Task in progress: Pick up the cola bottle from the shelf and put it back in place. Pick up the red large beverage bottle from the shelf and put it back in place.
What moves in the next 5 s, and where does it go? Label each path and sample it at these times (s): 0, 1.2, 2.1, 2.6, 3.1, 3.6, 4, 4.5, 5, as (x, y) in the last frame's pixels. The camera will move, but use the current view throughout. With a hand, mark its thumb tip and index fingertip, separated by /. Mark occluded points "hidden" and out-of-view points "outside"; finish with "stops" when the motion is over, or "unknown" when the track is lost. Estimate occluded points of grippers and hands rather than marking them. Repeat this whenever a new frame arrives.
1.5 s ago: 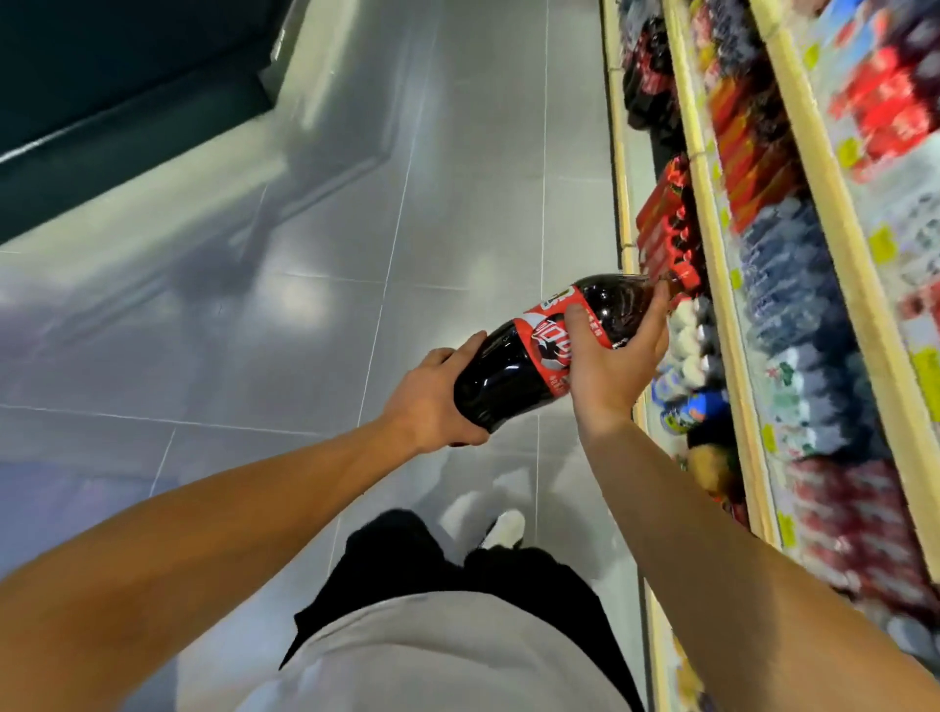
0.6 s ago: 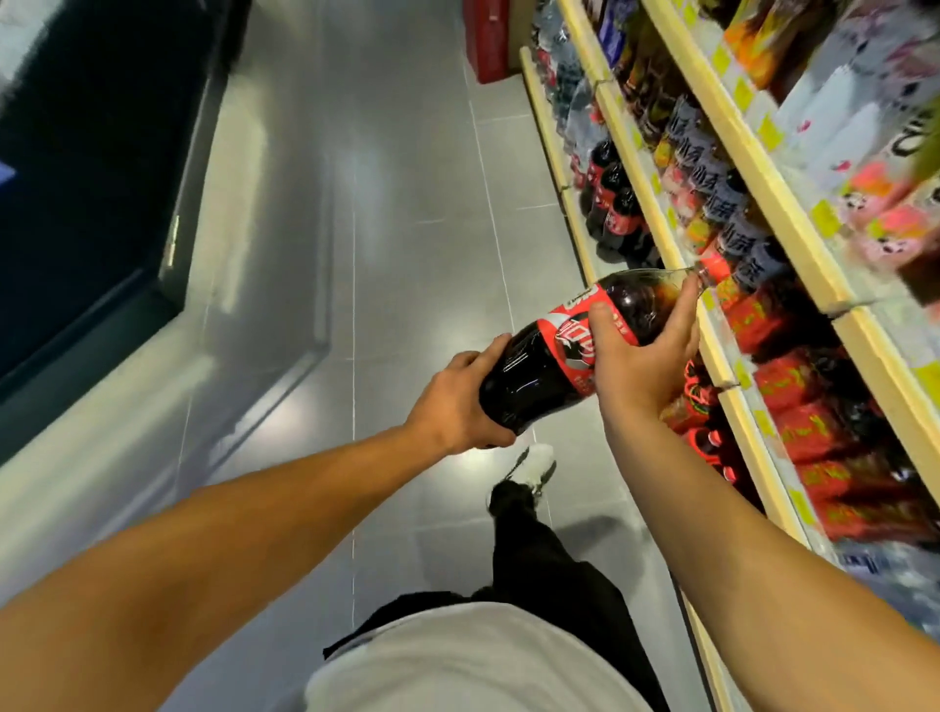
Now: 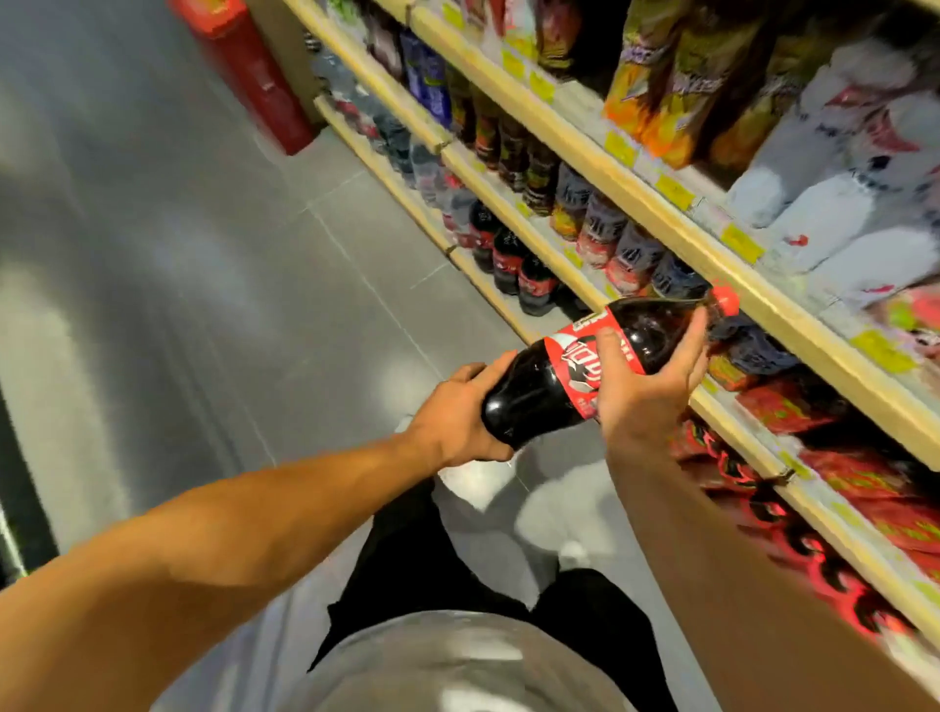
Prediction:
large cola bottle with red label: (590, 363) (599, 359) (606, 329) (565, 296) (561, 309) (561, 309) (561, 309) (561, 309) hidden
left hand: (509, 451)/(510, 348) (532, 360)/(559, 321) (548, 343)/(557, 309) (536, 344)/(538, 308) (509, 346)/(521, 314) (483, 380)/(519, 334) (506, 535)/(569, 481) outside outside
right hand: (611, 325)/(705, 305) (571, 355)/(609, 376) (568, 332)/(601, 337) (543, 303)/(563, 281) (528, 351)/(564, 327) (501, 411)/(563, 383) (530, 591)/(635, 578) outside outside

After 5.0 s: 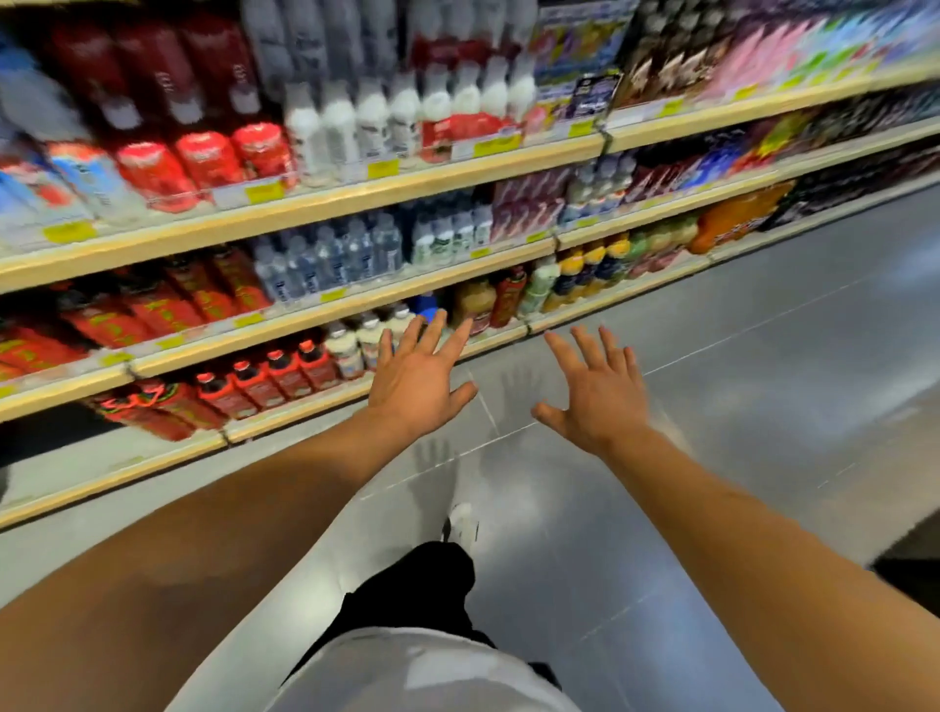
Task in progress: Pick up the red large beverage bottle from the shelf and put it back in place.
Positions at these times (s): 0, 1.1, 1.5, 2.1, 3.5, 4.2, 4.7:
large red herbal tea bottle with yellow lettering: (508, 295) (508, 295) (508, 295) (503, 295) (511, 369) (505, 349) (503, 347)
left hand: (478, 378)/(467, 314) (583, 289)/(556, 262) (523, 322)/(507, 299) (504, 320)/(489, 298) (529, 362)/(507, 341) (524, 386)/(493, 366) (518, 383)/(486, 367)
right hand: (532, 397)/(554, 322) (611, 275)/(598, 237) (547, 315)/(543, 284) (506, 282)/(513, 264) (513, 341)/(508, 335) (504, 330)/(516, 304) (502, 341)/(510, 315)

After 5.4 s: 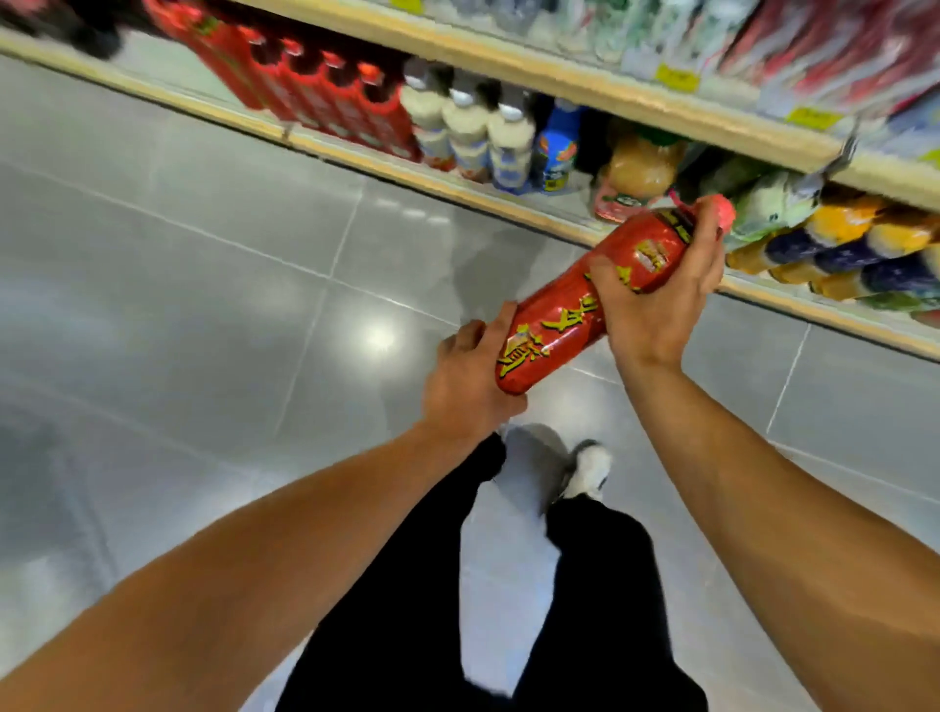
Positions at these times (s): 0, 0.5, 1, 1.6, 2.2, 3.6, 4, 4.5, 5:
large red herbal tea bottle with yellow lettering: (595, 297) (36, 460) outside outside outside (173, 64) (141, 25) (164, 23) (156, 25)
left hand: (525, 398)/(506, 301) (168, 596)/(22, 468) outside outside outside (198, 94)/(178, 38) (176, 76)/(157, 24) (207, 77)/(186, 33) (192, 83)/(179, 38)
right hand: (601, 261)/(706, 207) outside/(23, 167) outside outside outside (155, 69)/(159, 59) (129, 34)/outside (156, 34)/outside (150, 50)/(135, 2)

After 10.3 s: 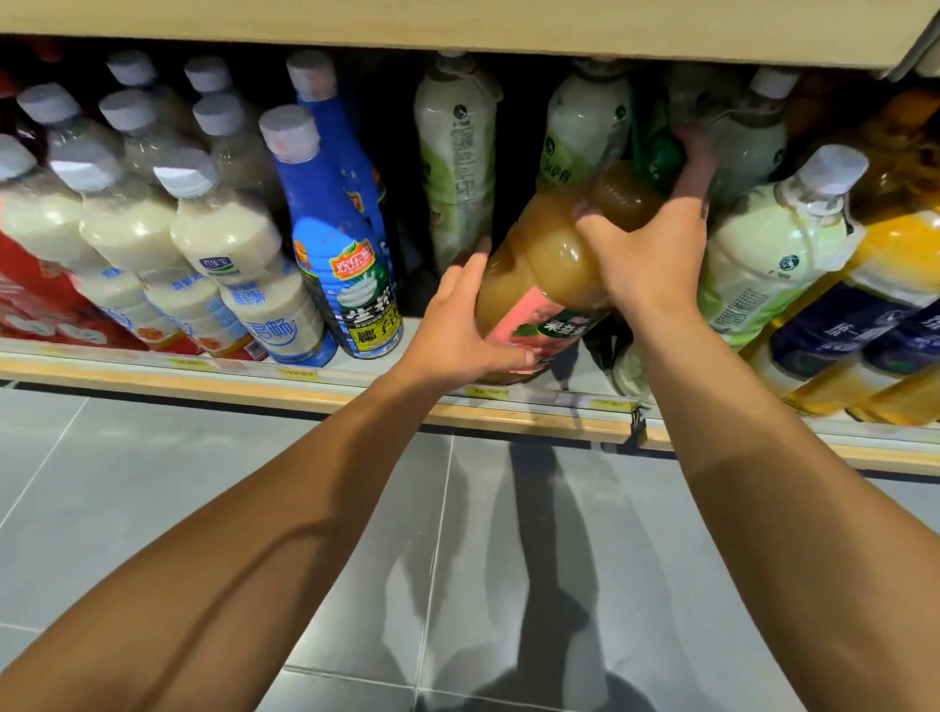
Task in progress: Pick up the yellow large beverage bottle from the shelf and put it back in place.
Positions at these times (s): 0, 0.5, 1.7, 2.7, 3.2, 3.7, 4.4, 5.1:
large yellow juice bottle with green cap and pink label: (561, 267) (535, 248) (568, 250) hidden hidden hidden hidden outside
left hand: (535, 356)/(484, 245) (524, 354)/(469, 272) (534, 353)/(491, 289) unknown
right hand: (580, 203)/(673, 130) (486, 270)/(592, 182) (543, 230)/(614, 193) unknown

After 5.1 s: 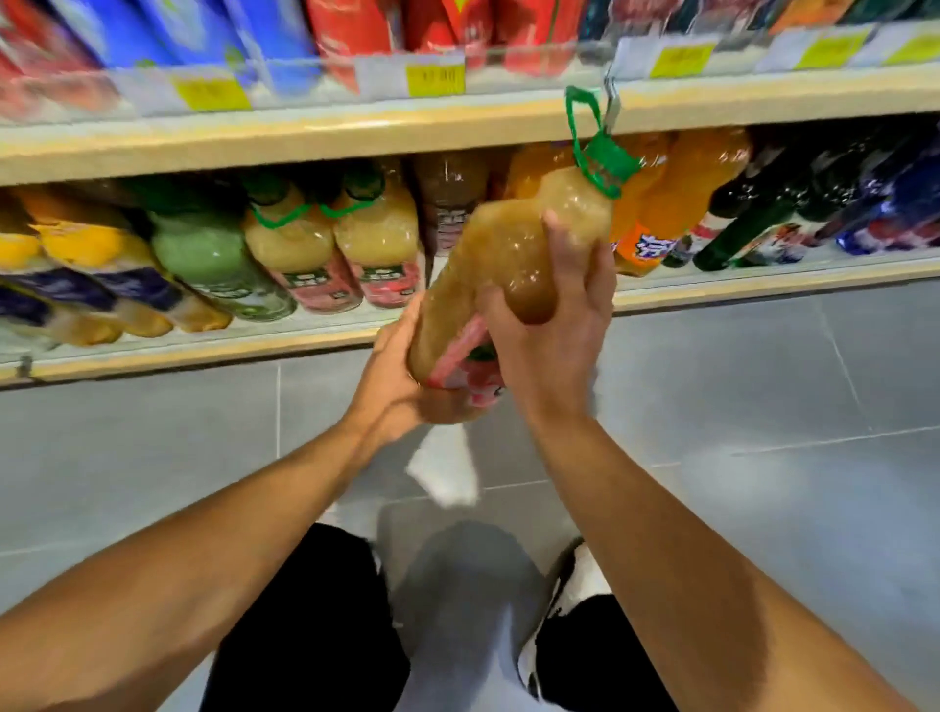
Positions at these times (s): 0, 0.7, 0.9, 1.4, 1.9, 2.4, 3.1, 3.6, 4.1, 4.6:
large yellow juice bottle with green cap and pink label: (502, 286) (514, 266) (518, 265) (518, 268) (527, 279) (536, 288) (489, 299) (468, 259) (462, 243) (464, 235)
left hand: (474, 364)/(468, 320) (476, 332)/(441, 254) (471, 326)/(447, 249) (466, 316)/(442, 245) (504, 323)/(478, 235) (500, 326)/(501, 241) (474, 336)/(467, 267) (458, 299)/(438, 234) (448, 261)/(429, 209) (454, 259)/(433, 209)
right hand: (488, 285)/(551, 213) (493, 297)/(534, 262) (499, 296)/(540, 260) (497, 300)/(538, 267) (501, 311)/(555, 299) (508, 317)/(575, 287) (472, 330)/(515, 295) (464, 270)/(492, 222) (475, 266)/(489, 199) (487, 251)/(493, 189)

